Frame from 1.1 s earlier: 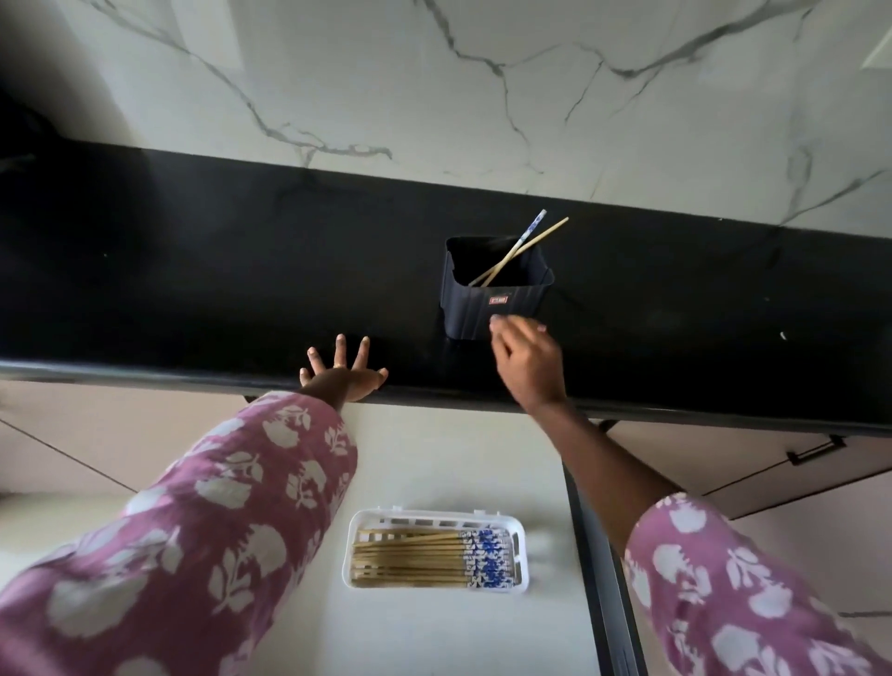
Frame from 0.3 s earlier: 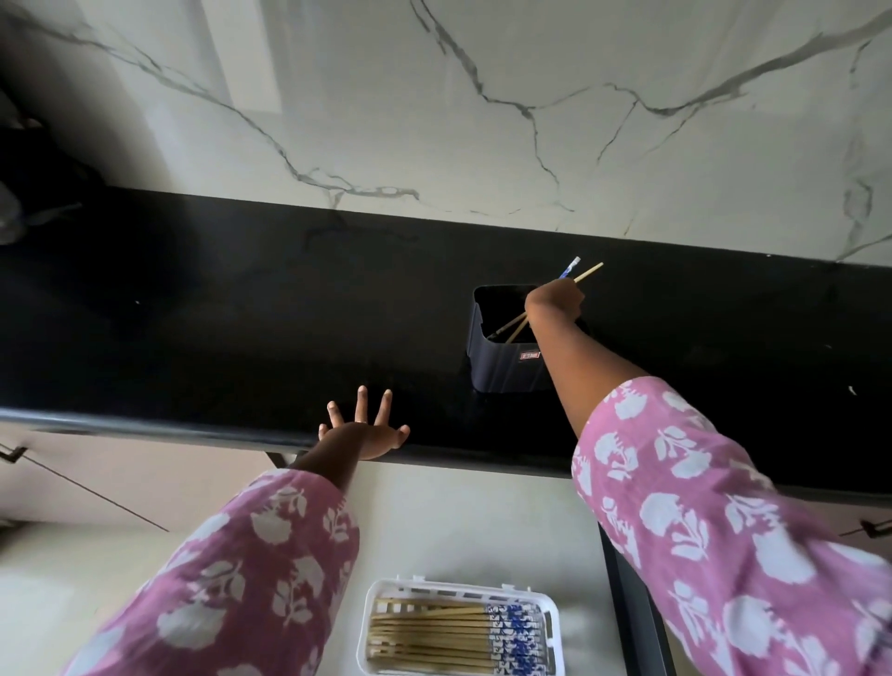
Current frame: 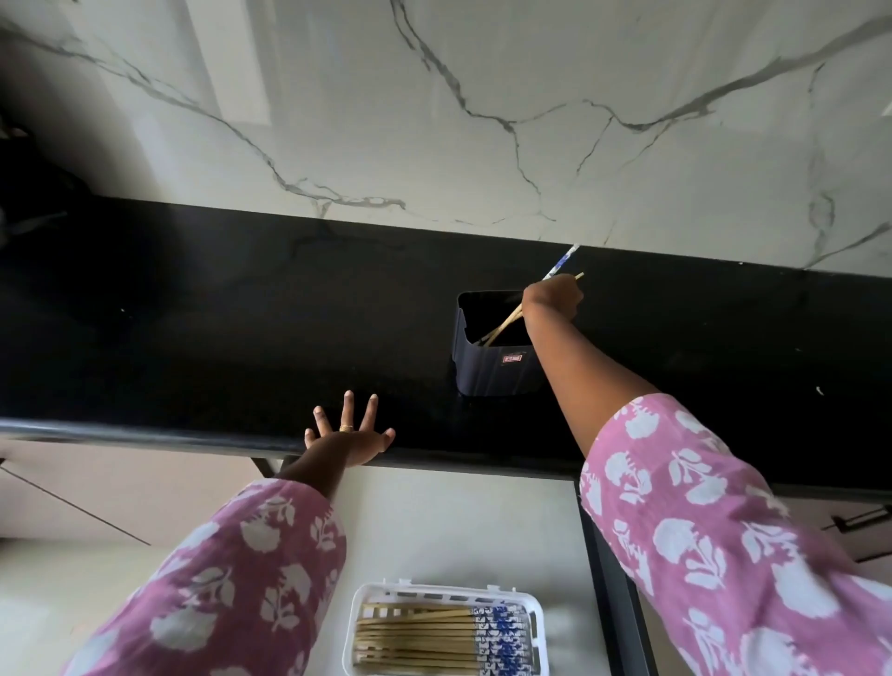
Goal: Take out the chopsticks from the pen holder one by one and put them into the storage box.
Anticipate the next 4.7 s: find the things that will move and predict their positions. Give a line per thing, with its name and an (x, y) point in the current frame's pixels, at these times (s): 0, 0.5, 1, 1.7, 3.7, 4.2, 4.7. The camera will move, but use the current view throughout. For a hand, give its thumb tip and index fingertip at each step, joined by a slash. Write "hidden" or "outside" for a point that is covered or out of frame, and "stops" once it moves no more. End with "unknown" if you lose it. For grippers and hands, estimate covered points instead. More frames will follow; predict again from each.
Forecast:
wooden chopstick with blue-patterned end: (531, 297) (584, 282) (527, 353) (457, 422) hidden hidden hidden
wooden chopstick with blue-patterned end: (519, 316) (519, 316) (519, 316) (519, 316) (523, 313) (532, 297) (541, 281)
left hand: (392, 428)/(376, 408) (419, 402)/(420, 387) (488, 317)/(493, 324) (422, 356)/(435, 376) (404, 432)/(365, 395) (402, 435)/(362, 394) (403, 433)/(364, 407)
right hand: (546, 293)/(548, 286) (600, 266)/(596, 276) (559, 360)/(558, 373) (471, 437)/(469, 426) (535, 310)/(538, 305) unknown

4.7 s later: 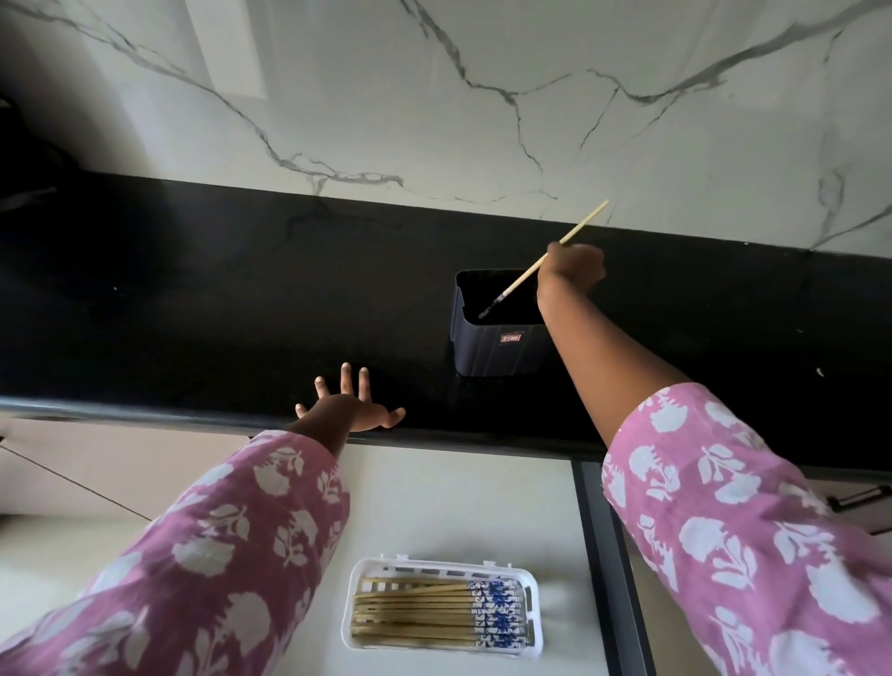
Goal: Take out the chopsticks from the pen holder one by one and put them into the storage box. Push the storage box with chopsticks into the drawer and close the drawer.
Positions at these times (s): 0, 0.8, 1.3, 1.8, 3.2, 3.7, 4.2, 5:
wooden chopstick with blue-patterned end: (542, 259) (501, 357) (423, 596) (423, 599) hidden hidden hidden hidden
white plastic storage box: (442, 608) (442, 608) (442, 608) (442, 608) outside outside (444, 627) (453, 459)
kitchen drawer with black handle: (449, 578) (449, 578) (449, 578) (449, 578) (449, 578) (445, 586) (441, 594) (447, 494)
left hand: (400, 413)/(362, 387) (395, 426)/(369, 385) (394, 425)/(369, 383) (391, 423)/(370, 382) (301, 636)/(274, 596) unknown
right hand: (557, 249)/(557, 250) (499, 354)/(501, 340) (422, 587)/(420, 593) (427, 595)/(420, 598) outside unknown

